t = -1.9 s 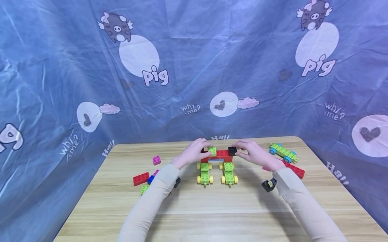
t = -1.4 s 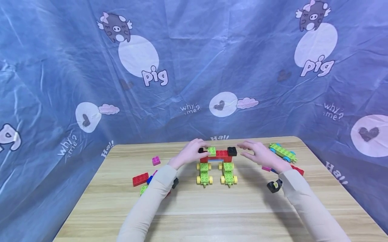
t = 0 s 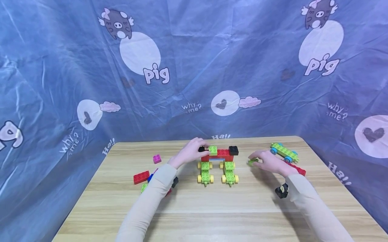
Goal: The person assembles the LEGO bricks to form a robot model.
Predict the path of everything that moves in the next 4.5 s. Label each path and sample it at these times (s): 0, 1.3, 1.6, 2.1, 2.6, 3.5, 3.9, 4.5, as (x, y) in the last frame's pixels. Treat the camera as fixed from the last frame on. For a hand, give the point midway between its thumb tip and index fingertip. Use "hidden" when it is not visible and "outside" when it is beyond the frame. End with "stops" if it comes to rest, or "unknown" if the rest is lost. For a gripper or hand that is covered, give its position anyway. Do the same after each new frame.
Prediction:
small lime green square brick: (252, 161) (252, 168) (252, 168) (252, 167) (252, 159) (237, 149) (229, 147) (223, 148)
right hand: (256, 162) (258, 170) (258, 170) (260, 168) (259, 161) (243, 149) (236, 148) (229, 149)

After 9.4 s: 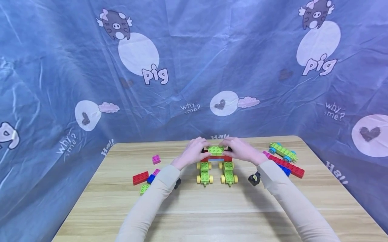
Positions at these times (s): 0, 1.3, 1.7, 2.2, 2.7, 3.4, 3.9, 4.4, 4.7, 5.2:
blue rectangular brick: (150, 179) (150, 179) (150, 179) (150, 179) (150, 179) (150, 179) (158, 183) stops
left hand: (216, 151) (215, 151) (210, 149) (199, 151) (178, 163) (156, 176) (154, 178) stops

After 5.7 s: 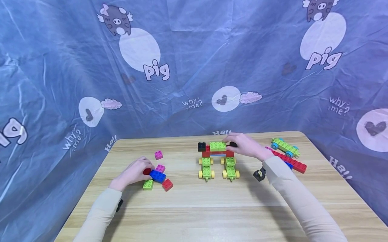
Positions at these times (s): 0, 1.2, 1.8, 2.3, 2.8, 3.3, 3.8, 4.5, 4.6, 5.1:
blue rectangular brick: (158, 176) (159, 167) (169, 156) (179, 147) (194, 140) (207, 139) (213, 140) (217, 143) stops
left hand: (155, 176) (156, 167) (165, 157) (176, 149) (191, 143) (206, 142) (212, 142) (216, 144) stops

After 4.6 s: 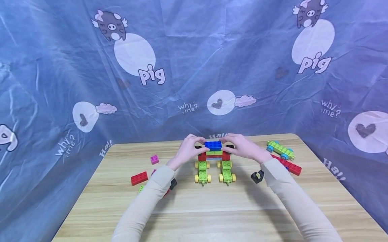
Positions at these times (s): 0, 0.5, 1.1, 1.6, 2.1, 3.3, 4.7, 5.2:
blue rectangular brick: (284, 168) (284, 168) (284, 168) (284, 168) (284, 168) (284, 168) (284, 168) (276, 169)
left hand: (212, 147) (212, 147) (212, 146) (212, 147) (211, 147) (207, 147) (198, 152) (198, 152)
right hand: (225, 147) (224, 146) (223, 147) (223, 147) (223, 148) (224, 147) (276, 165) (282, 176)

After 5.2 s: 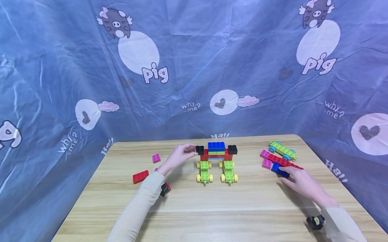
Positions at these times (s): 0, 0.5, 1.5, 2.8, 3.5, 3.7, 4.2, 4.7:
blue rectangular brick: (280, 170) (281, 175) (278, 179) (259, 158) (246, 147) (241, 145) (233, 143) (226, 143)
right hand: (285, 176) (290, 178) (288, 182) (270, 160) (256, 149) (251, 147) (242, 144) (234, 144)

